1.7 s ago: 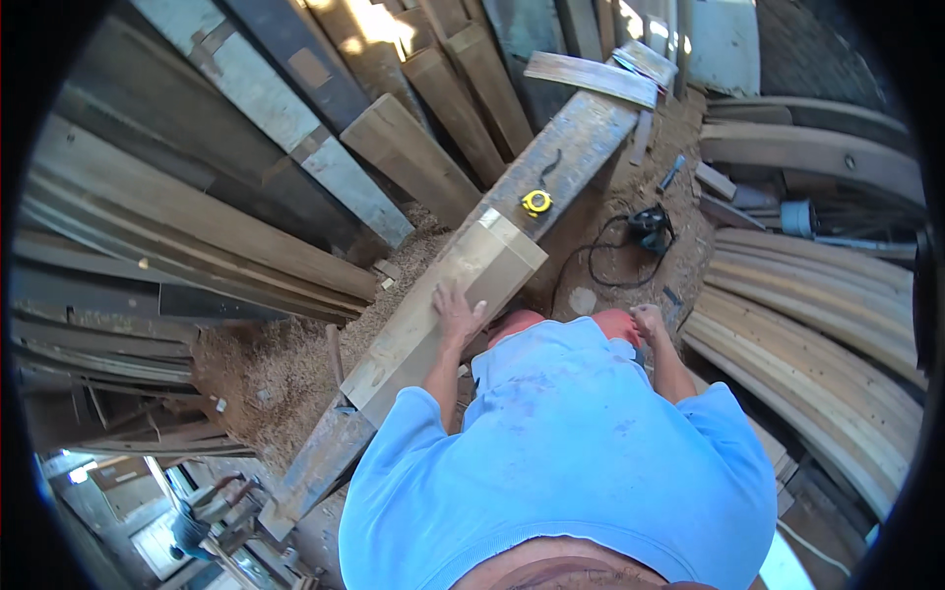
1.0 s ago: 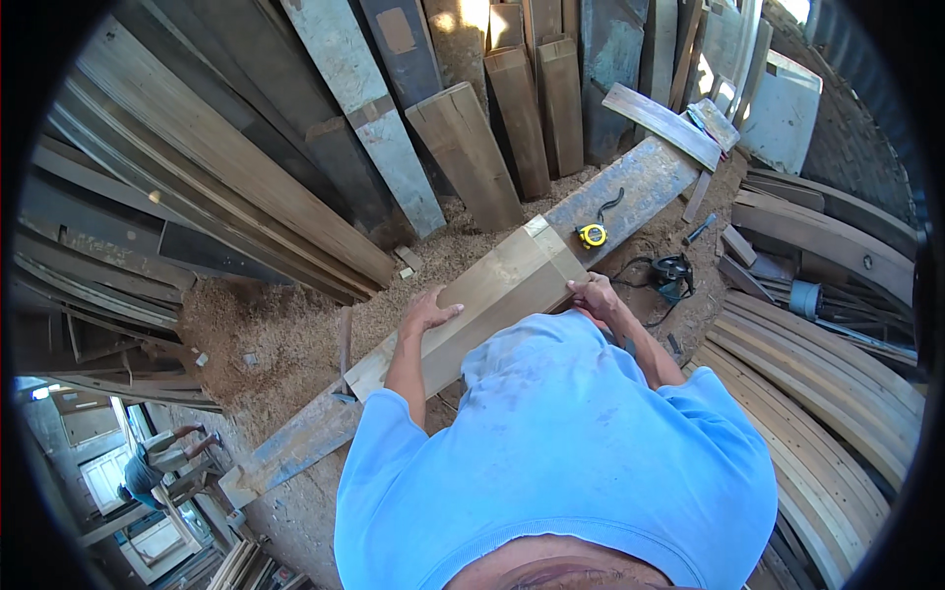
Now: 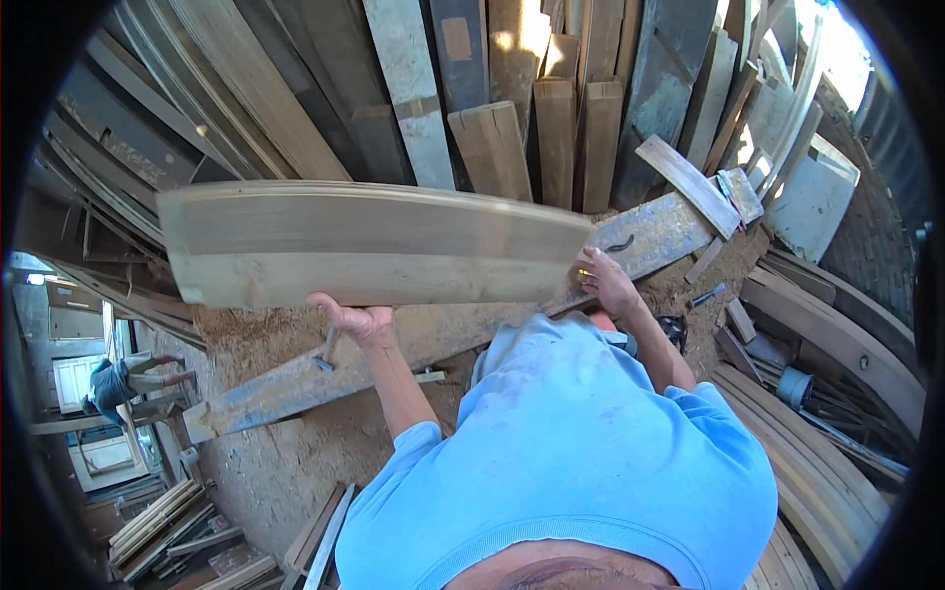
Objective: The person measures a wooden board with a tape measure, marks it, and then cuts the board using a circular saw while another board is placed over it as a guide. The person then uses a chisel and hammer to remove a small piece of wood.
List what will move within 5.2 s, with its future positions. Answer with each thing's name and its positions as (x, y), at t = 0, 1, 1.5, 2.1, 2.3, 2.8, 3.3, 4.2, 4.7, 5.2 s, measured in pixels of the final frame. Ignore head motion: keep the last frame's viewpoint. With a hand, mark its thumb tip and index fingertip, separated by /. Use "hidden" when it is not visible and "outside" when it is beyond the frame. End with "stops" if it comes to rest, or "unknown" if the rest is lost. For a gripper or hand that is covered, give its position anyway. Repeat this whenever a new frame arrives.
pale two-tone wooden board: (387, 243) (472, 339) (477, 340) (533, 306) (550, 299) (569, 283) (575, 289) stops
yellow tape measure: (585, 271) (585, 271) (601, 271) (662, 270) (673, 268) (674, 273) (591, 298) (678, 238) (685, 226) (689, 221)
left hand: (316, 295)/(325, 255) (425, 373)/(424, 369) (425, 376)/(434, 370) (491, 332)/(503, 331) (517, 325)/(534, 331) (536, 314)/(557, 321) (583, 305)/(585, 309) (455, 326)/(450, 331) (438, 333)/(435, 336) (437, 333)/(432, 336)
right hand: (590, 249)/(580, 248) (592, 288)/(592, 265) (609, 283)/(609, 256) (653, 277)/(669, 260) (665, 275)/(682, 259) (674, 264)/(659, 264) (584, 308)/(586, 285) (678, 254)/(665, 236) (685, 244)/(675, 227) (684, 243)/(672, 227)

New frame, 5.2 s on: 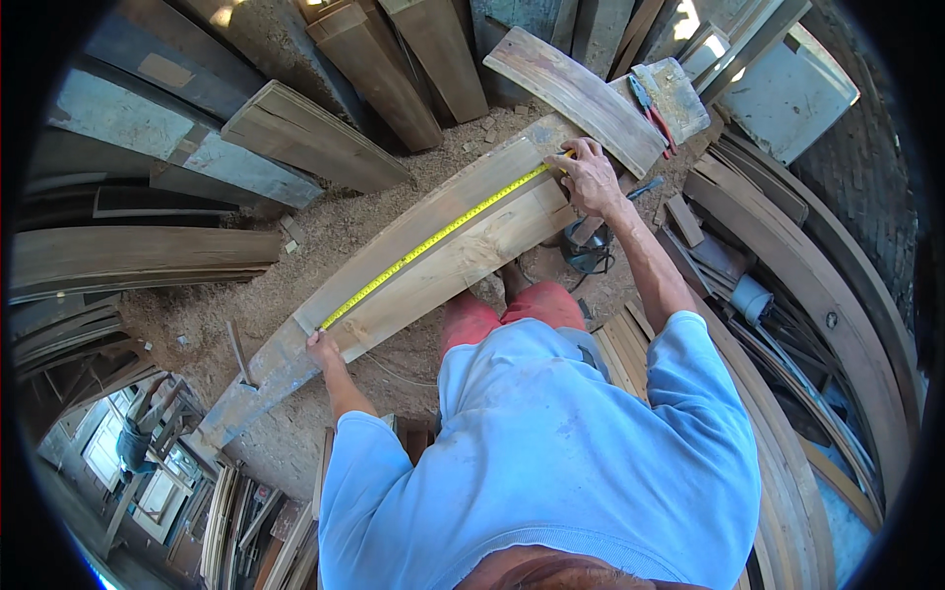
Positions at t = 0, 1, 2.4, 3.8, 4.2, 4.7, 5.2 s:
pale two-tone wooden board: (436, 251) hidden (413, 246) (426, 248) stops
yellow tape measure: (565, 159) (573, 215) (547, 191) (514, 218) (436, 304) (540, 183) (547, 178)
right hand: (566, 181)/(545, 162) (573, 223)/(569, 187) (541, 200)/(546, 179) (521, 228)/(514, 203) (448, 306)/(435, 274) (558, 191)/(538, 170) (561, 187)/(540, 165)

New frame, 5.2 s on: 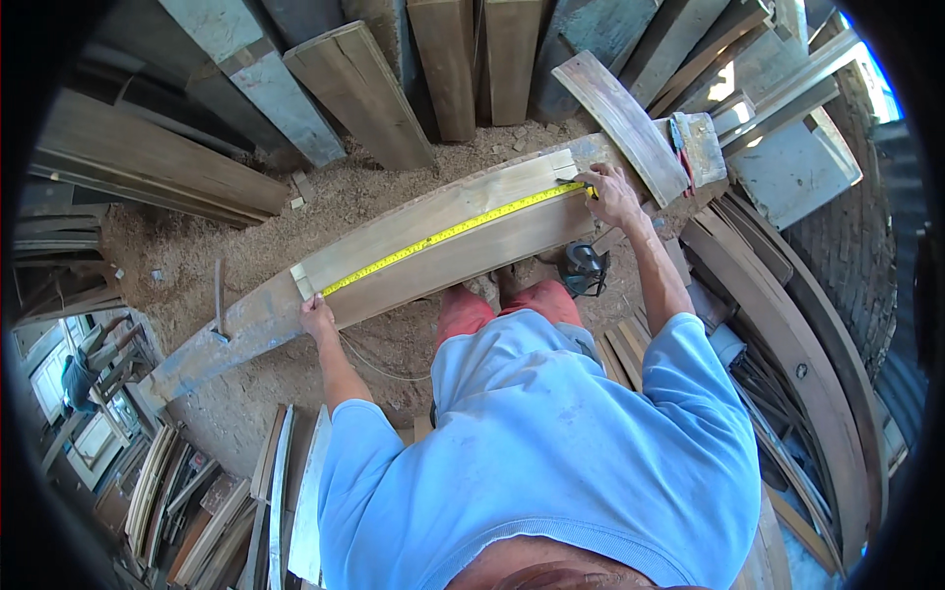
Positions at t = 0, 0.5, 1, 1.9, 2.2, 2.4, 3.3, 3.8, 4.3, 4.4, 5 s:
pale two-tone wooden board: (443, 242) (443, 242) (443, 242) (443, 242) (447, 234) (453, 228) (456, 218) stops
yellow tape measure: (589, 187) (559, 226) (706, 156) (697, 157) stops
wooden T-shaped saw guide: (625, 125) (625, 125) (625, 125) (625, 132) (634, 139) (625, 142) (549, 109) (526, 99) (722, 195) (682, 206) (517, 186)
left hand: (318, 293)/(316, 294) (321, 278)/(310, 278) (419, 273)/(364, 250) (370, 278)/(317, 283) (341, 283)/(311, 291) (347, 280)/(316, 289) (448, 284)/(444, 240) (446, 290)/(447, 243) (447, 286)/(454, 233) (452, 279)/(463, 228) (474, 270)/(478, 216)
right hand: (594, 200)/(579, 177) (557, 241)/(546, 218) (688, 151)/(702, 152) (642, 200)/(639, 205) (654, 203)/(650, 209) (649, 208)/(646, 212) (592, 161)/(593, 171) (609, 177)/(601, 183) (722, 317)/(709, 289) (691, 311)/(676, 289) (523, 259)/(521, 258)

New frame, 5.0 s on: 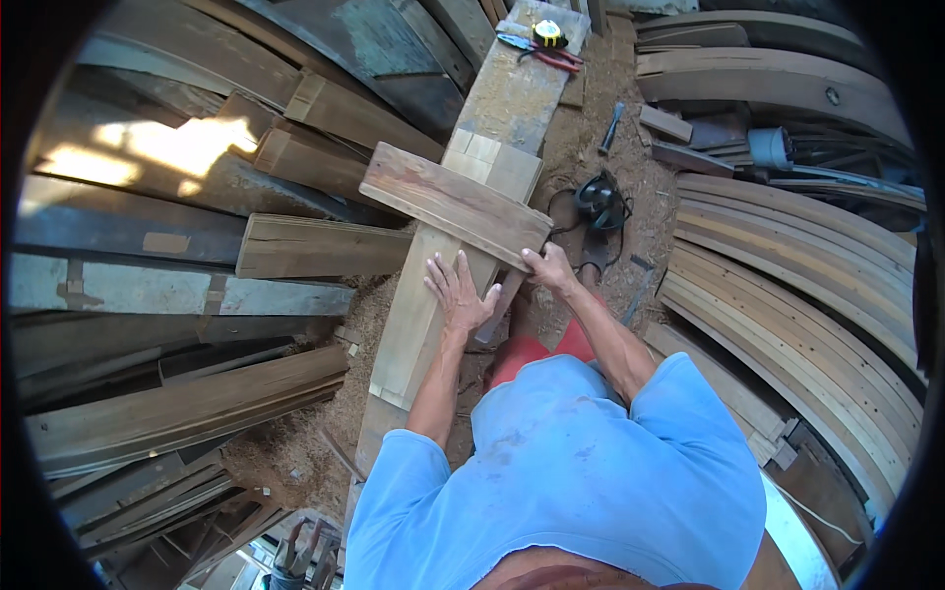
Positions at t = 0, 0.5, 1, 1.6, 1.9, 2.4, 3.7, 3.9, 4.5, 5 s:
wooden T-shaped saw guide: (456, 205) (453, 191) (455, 185) stops
teal circular saw: (601, 202) (601, 202) (601, 202) (601, 202) (601, 202) (601, 202) (625, 198) (629, 210) (632, 221) (664, 206)
left hand: (497, 292)/(459, 250) (513, 292)/(507, 246) (518, 284)/(514, 242) (522, 273)/(491, 229) (521, 275)/(491, 231) unknown
right hand: (526, 248)/(528, 248) (520, 231)/(521, 229) (524, 223)/(523, 226) (521, 225)/(521, 222) (519, 223)/(518, 222) (577, 234)/(581, 239) (616, 218)/(613, 211) (629, 221)/(632, 210) (636, 231)/(637, 217) (682, 238)/(679, 214)

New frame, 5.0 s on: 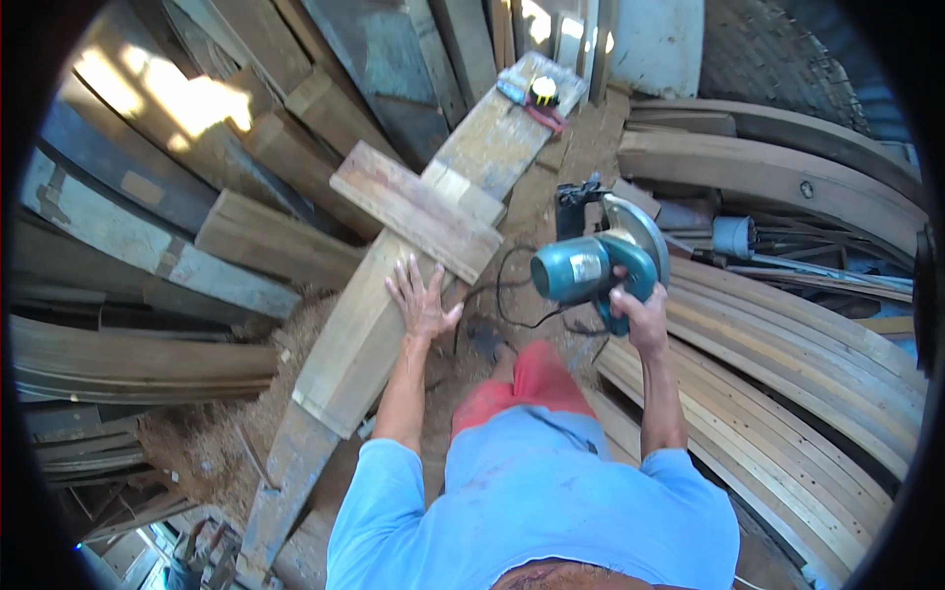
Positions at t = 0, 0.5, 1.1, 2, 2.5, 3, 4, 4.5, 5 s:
teal circular saw: (602, 263) (618, 274) (593, 289) (529, 262) (518, 264) (503, 269) (480, 257) (486, 257) (570, 263)
left hand: (458, 308)/(439, 265) (452, 307)/(434, 264) (454, 317)/(435, 273) (455, 320)/(414, 277) stops
right hand: (617, 296)/(618, 274) (685, 372)/(681, 325) (598, 304)/(595, 288) (536, 287)/(532, 268) (532, 288)/(527, 273) (518, 297)/(507, 283) (492, 283)/(479, 271) (498, 281)/(491, 265) (580, 283)/(576, 269)

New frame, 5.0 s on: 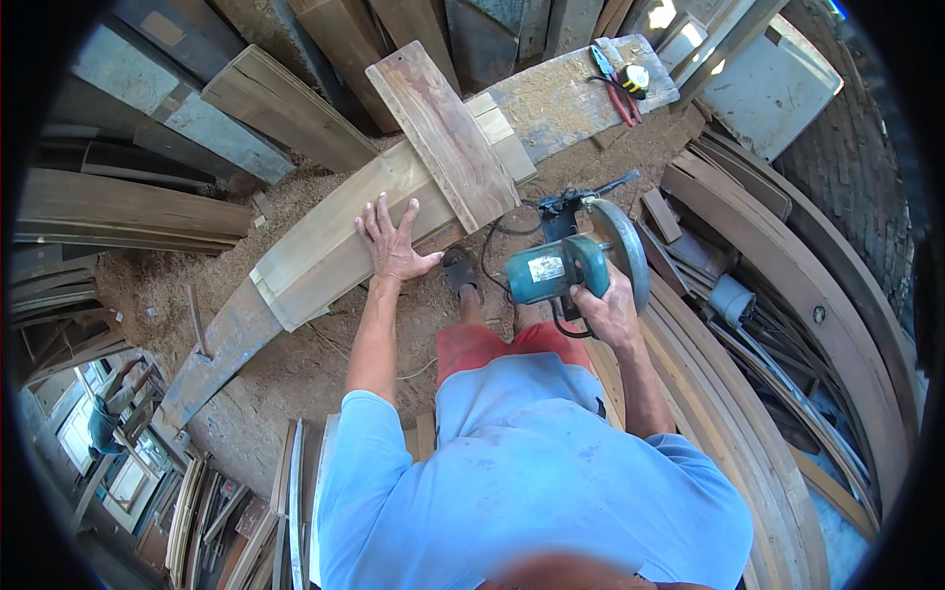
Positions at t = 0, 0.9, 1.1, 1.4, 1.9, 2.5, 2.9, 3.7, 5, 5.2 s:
teal circular saw: (576, 261) (563, 247) (565, 247) (564, 248) (512, 246) (489, 223) (481, 209) (476, 197) (569, 245) (562, 244)
right hand: (577, 290)/(579, 273) (566, 278)/(567, 261) (567, 278)/(567, 260) (565, 283)/(567, 263) (518, 280)/(518, 262) (495, 261)/(489, 243) (487, 247)/(483, 229) (476, 228)/(474, 210) (572, 275)/(573, 256) (566, 276)/(568, 257)

